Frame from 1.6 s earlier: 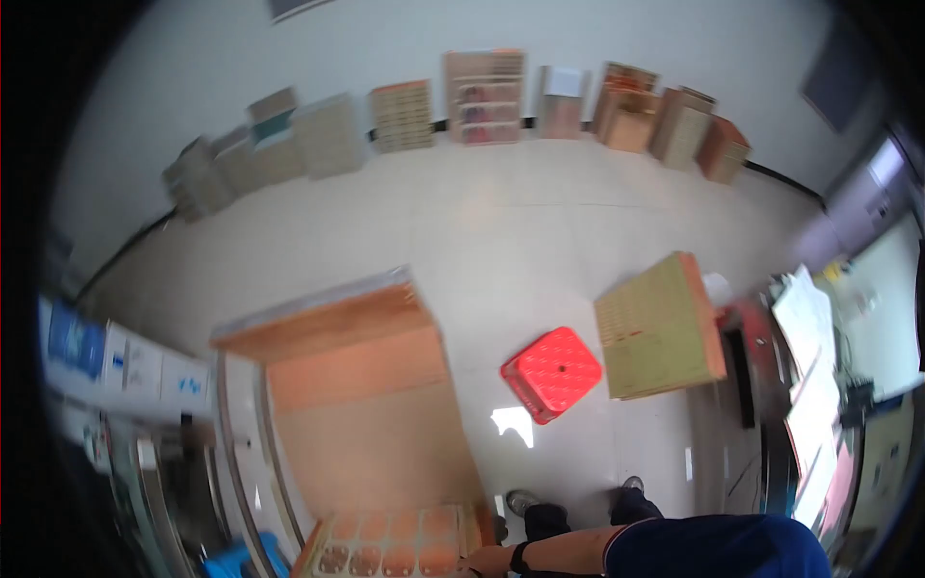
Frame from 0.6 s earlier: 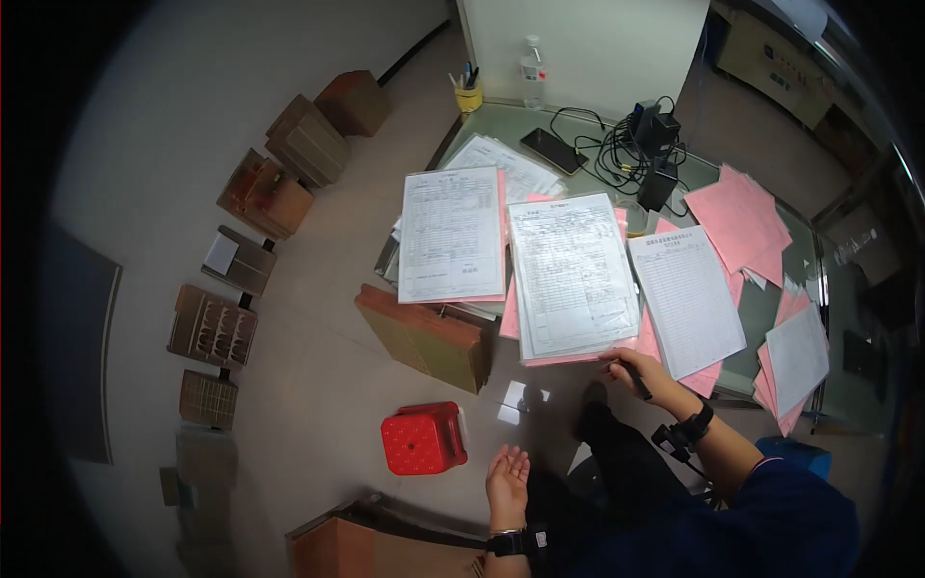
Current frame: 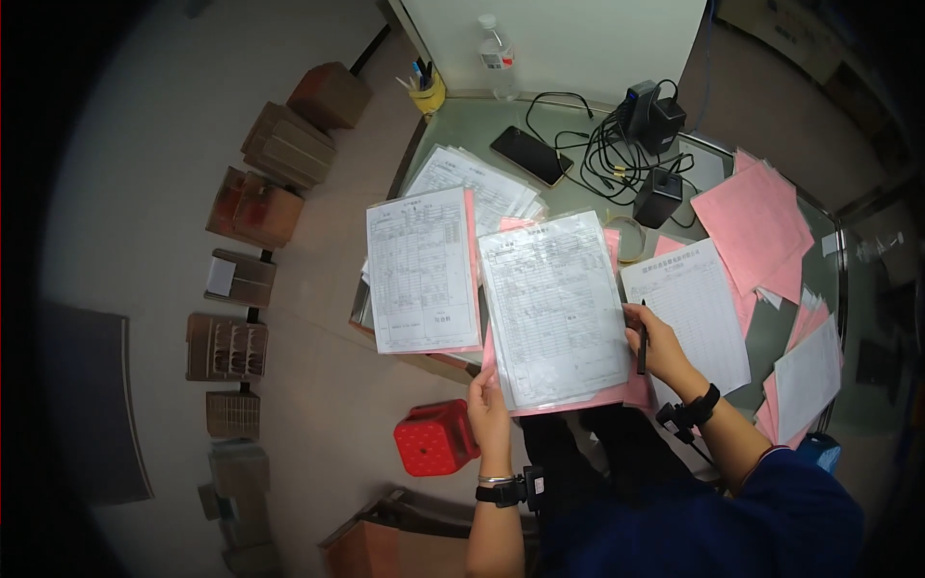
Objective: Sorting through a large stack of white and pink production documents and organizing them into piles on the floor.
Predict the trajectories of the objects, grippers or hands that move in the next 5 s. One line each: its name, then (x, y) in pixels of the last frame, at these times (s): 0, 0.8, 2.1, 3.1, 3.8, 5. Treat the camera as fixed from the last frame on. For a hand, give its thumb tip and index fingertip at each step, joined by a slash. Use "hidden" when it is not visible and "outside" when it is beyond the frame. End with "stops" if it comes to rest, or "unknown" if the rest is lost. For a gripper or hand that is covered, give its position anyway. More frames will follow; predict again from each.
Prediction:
black pen: (642, 338) (618, 342) (801, 469) (630, 373) (634, 366) (805, 435)
stack of pink and white forms: (556, 314) (540, 307) (543, 315) (549, 310) (567, 317) (593, 353)
white form in plastic sleeve: (556, 311) (540, 311) (802, 398) (811, 368) stops
white form in plastic sleeve: hidden hidden (583, 297) (558, 268) (635, 301) (836, 397)
left hand: (494, 383)/(492, 371) (505, 360)/(507, 351) (485, 350)/(484, 341) (477, 342)/(494, 341) (488, 346)/(495, 338) (533, 425)/(507, 392)
right hand: (631, 334)/(628, 310) (604, 335)/(621, 319) (810, 448)/(805, 446) (615, 365)/(636, 338) (631, 357)/(646, 344) (815, 430)/(814, 431)

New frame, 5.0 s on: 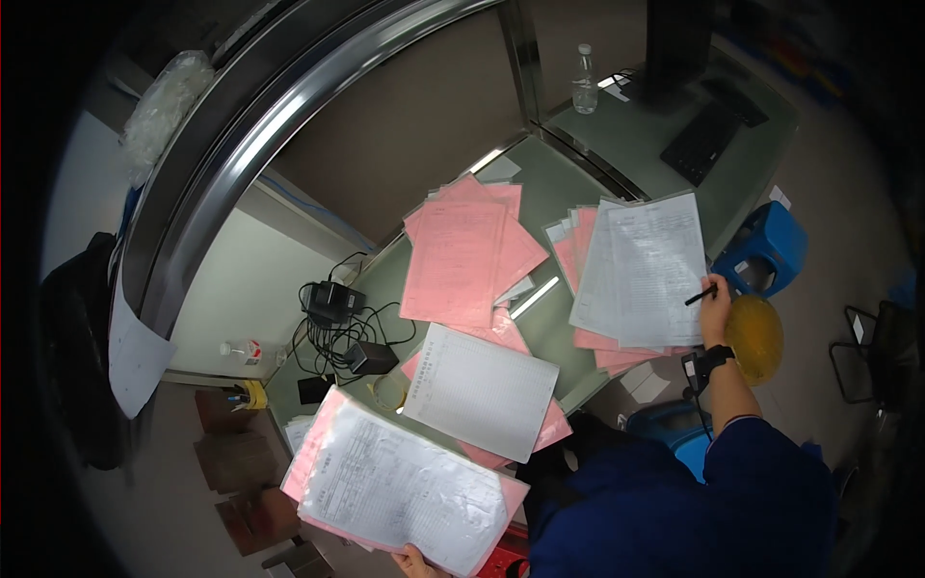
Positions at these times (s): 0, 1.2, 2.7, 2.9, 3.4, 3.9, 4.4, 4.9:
black pen: (701, 295) (565, 370) (591, 391) (647, 341) (604, 376) (577, 394) (598, 392) (671, 326)
stack of pink and white forms: (405, 488) (497, 403) (506, 405) (500, 415) (513, 412) stops
white form in plastic sleeve: (661, 272) (560, 318) (560, 318) hidden hidden hidden hidden hidden
white form in plastic sleeve: (405, 488) (456, 274) stops
white form in plastic sleeve: hidden (462, 421) (545, 337) (545, 337) hidden hidden hidden hidden
pink form in plastic sleeve: hidden hidden (503, 407) (560, 333) (610, 300) (610, 300) (610, 300) hidden
pink form with gray square: hidden hidden hidden (499, 418) (512, 414) (510, 416) (509, 413) (566, 317)
left hand: (409, 544)/(396, 534) (470, 456)/(471, 446) (484, 456)/(490, 447) (487, 456)/(490, 447) (497, 454)/(493, 446) (502, 454)/(502, 445) stops
right hand: (705, 281)/(708, 280) (551, 365)/(556, 352) (571, 375)/(580, 378) (626, 318)/(629, 324) (585, 369)/(588, 352) (563, 392)/(572, 372) (570, 380)/(570, 373) (642, 304)/(641, 304)

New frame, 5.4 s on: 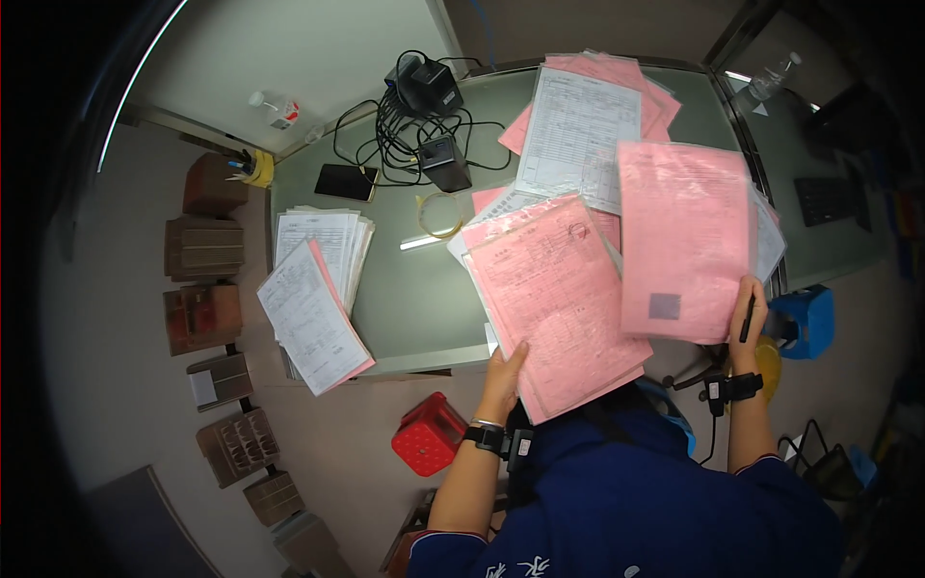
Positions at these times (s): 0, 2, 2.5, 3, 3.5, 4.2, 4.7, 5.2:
black pen: (747, 316) (546, 341) (546, 338) (571, 317) (559, 327) (693, 156) (547, 322) (552, 339)
stack of pink and white forms: (558, 308) (458, 358) (475, 360) (437, 374) (422, 361) (440, 345) (453, 336) (450, 342)
pink form with gray square: (685, 241) (694, 264) stops
pink form with round stamp: (559, 311) (545, 252) stops
pink form in plastic sleeve: hidden (459, 358) (479, 361) (483, 316) (470, 326) (634, 127) (617, 136) (617, 136)
pink form in plastic sleeve: hidden hidden hidden (427, 390) (391, 371) (446, 351) (458, 341) (467, 342)
left hand: (524, 344)/(523, 335) (446, 409)/(447, 399) (449, 404)/(456, 390) (432, 409)/(432, 396) (420, 416)/(418, 403) (422, 400)/(423, 388) (434, 390)/(433, 376) (420, 401)/(428, 393)
right hand: (745, 280)/(739, 282) (520, 346)/(523, 325) (528, 342)/(536, 323) (543, 303)/(547, 303) (533, 312)/(539, 310) (681, 147)/(681, 148) (525, 324)/(522, 296) (523, 321)/(538, 328)

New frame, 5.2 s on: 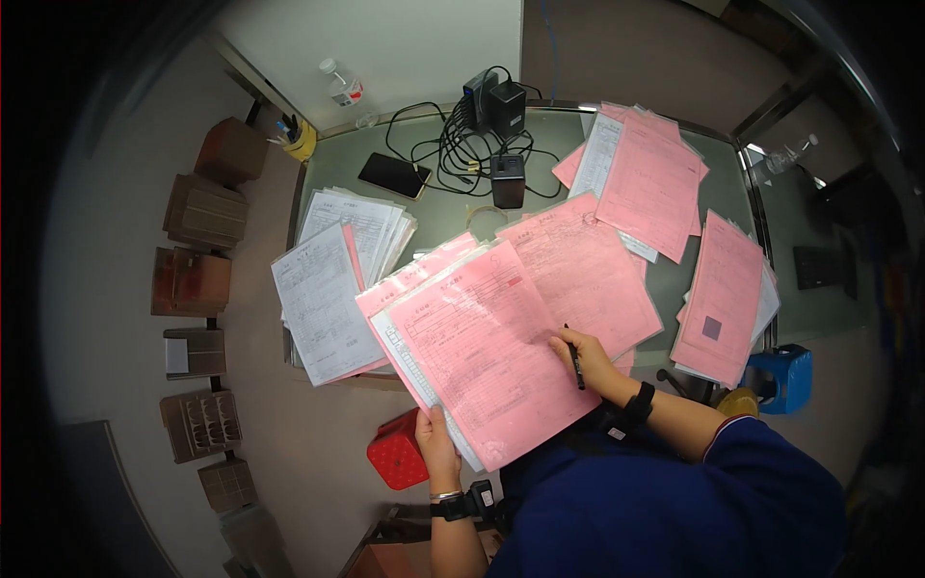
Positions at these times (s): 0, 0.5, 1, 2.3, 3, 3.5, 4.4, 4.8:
black pen: (575, 361) (775, 330) (683, 331) (577, 350) (751, 340) (631, 332) (433, 247) hidden
stack of pink and white forms: (477, 351) (469, 356) (505, 352) (447, 362) hidden hidden hidden hidden
thin bundle of white and pink forms: (324, 302) (324, 302) (324, 302) (324, 302) (324, 302) (324, 302) (352, 297) (427, 289)
pink form in plastic sleeve: (493, 354) (741, 280) (726, 299) (726, 299) hidden hidden hidden hidden
white form in plastic sleeve: hidden (474, 359) (508, 356) (571, 285) stops
pink form in plastic sleeve: hidden (415, 273) (454, 259) (444, 365) (726, 296) stops
left hand: (435, 406)/(443, 399) (430, 409)/(436, 399) (460, 401)/(465, 391) (427, 427)/(431, 417) (509, 383)/(515, 372) (453, 397)/(459, 386) (336, 355)/(330, 354) (340, 335)/(340, 327)
right hand: (551, 341)/(564, 350) (770, 313)/(764, 309) (671, 309)/(672, 293) (554, 347)/(547, 319) (750, 323)/(749, 324) (638, 329)/(618, 312) (418, 302)/(418, 274) (476, 319)/(479, 313)

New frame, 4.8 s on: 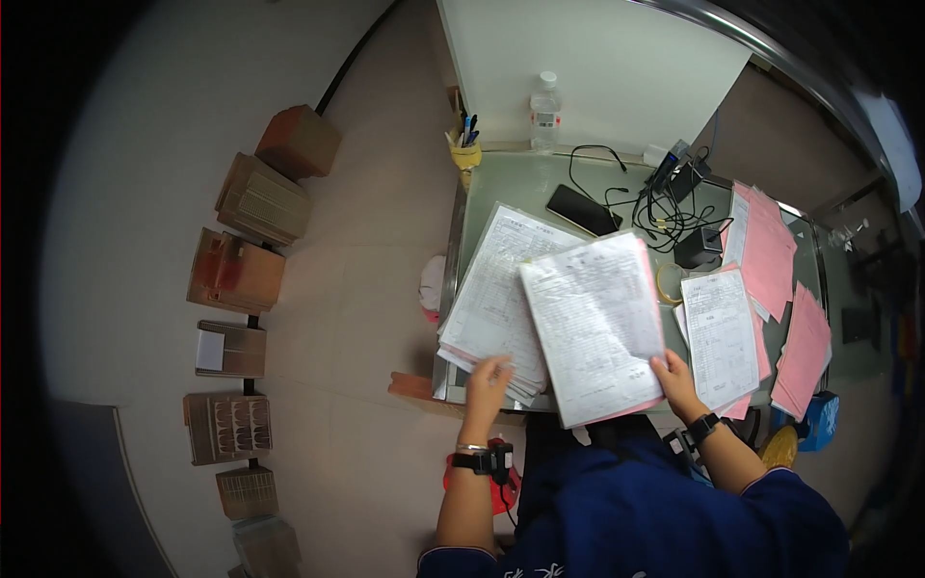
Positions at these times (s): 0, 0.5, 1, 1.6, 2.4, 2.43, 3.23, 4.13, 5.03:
thin bundle of white and pink forms: (596, 329) (635, 332) (623, 322) (633, 304) (591, 261) stops
thick stack of mostly white forms: (499, 296) (527, 304) (450, 332) (544, 317) (600, 342) (600, 340) (603, 326) (559, 326) (639, 322)
white form in plastic sleeve: hidden hidden hidden hidden (605, 339) (605, 336) (631, 313) (569, 328) (747, 309)
left hand: (509, 370)/(506, 361) (493, 317)/(468, 302) (438, 372)/(434, 358) (520, 377)/(504, 353) (477, 358)/(463, 352) (466, 359)/(454, 355) (496, 370)/(495, 346) (518, 379)/(512, 355) (601, 391)/(584, 357)
right hand: (650, 361)/(647, 355) (663, 376)/(661, 370) (665, 364)/(661, 356) (664, 343)/(636, 338) (653, 347)/(648, 336) (655, 345)/(651, 334) (662, 324)/(649, 297) (642, 329)/(637, 314) (761, 343)/(753, 339)

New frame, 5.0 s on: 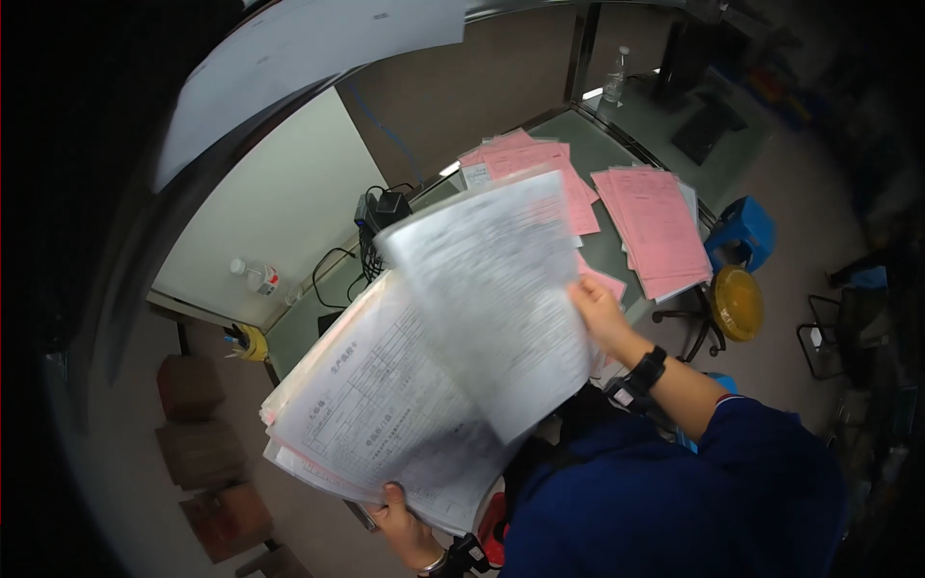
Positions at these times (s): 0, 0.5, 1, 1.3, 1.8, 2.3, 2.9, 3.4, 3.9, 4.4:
thick stack of mostly white forms: (390, 412) (499, 375) (501, 390) (521, 409) (546, 351) (575, 326) (576, 317) (586, 309) stops
white form in plastic sleeve: (494, 301) (666, 227) (672, 217) (672, 217) hidden hidden hidden hidden hidden hidden
white form in plastic sleeve: (390, 412) (520, 362) (517, 375) (539, 367) (666, 213) (679, 214) (679, 214) hidden hidden hidden
pink form in plastic sleeve: hidden hidden hidden (458, 441) (560, 339) (598, 304) (655, 245) (689, 213) (689, 213) hidden
white form in plastic sleeve: hidden hidden hidden hidden hidden hidden (579, 317) (592, 307) (604, 292) (661, 249)
left hand: (391, 489)/(375, 466) (494, 440)/(470, 420) (506, 453)/(481, 440) (507, 457)/(485, 444) (540, 410)/(514, 395) (567, 372)/(546, 357) (573, 351)/(551, 337) (575, 353)/(553, 337) (570, 343)/(551, 329) (565, 353)/(548, 336)
right hand: (572, 289)/(564, 292) (699, 223)/(703, 216) (563, 326)/(547, 312) (567, 309)/(564, 317) (701, 210)/(692, 208) (635, 277)/(619, 264) (685, 224)/(676, 225) (660, 254)/(651, 244) (661, 248)/(656, 254) (682, 224)/(680, 215)

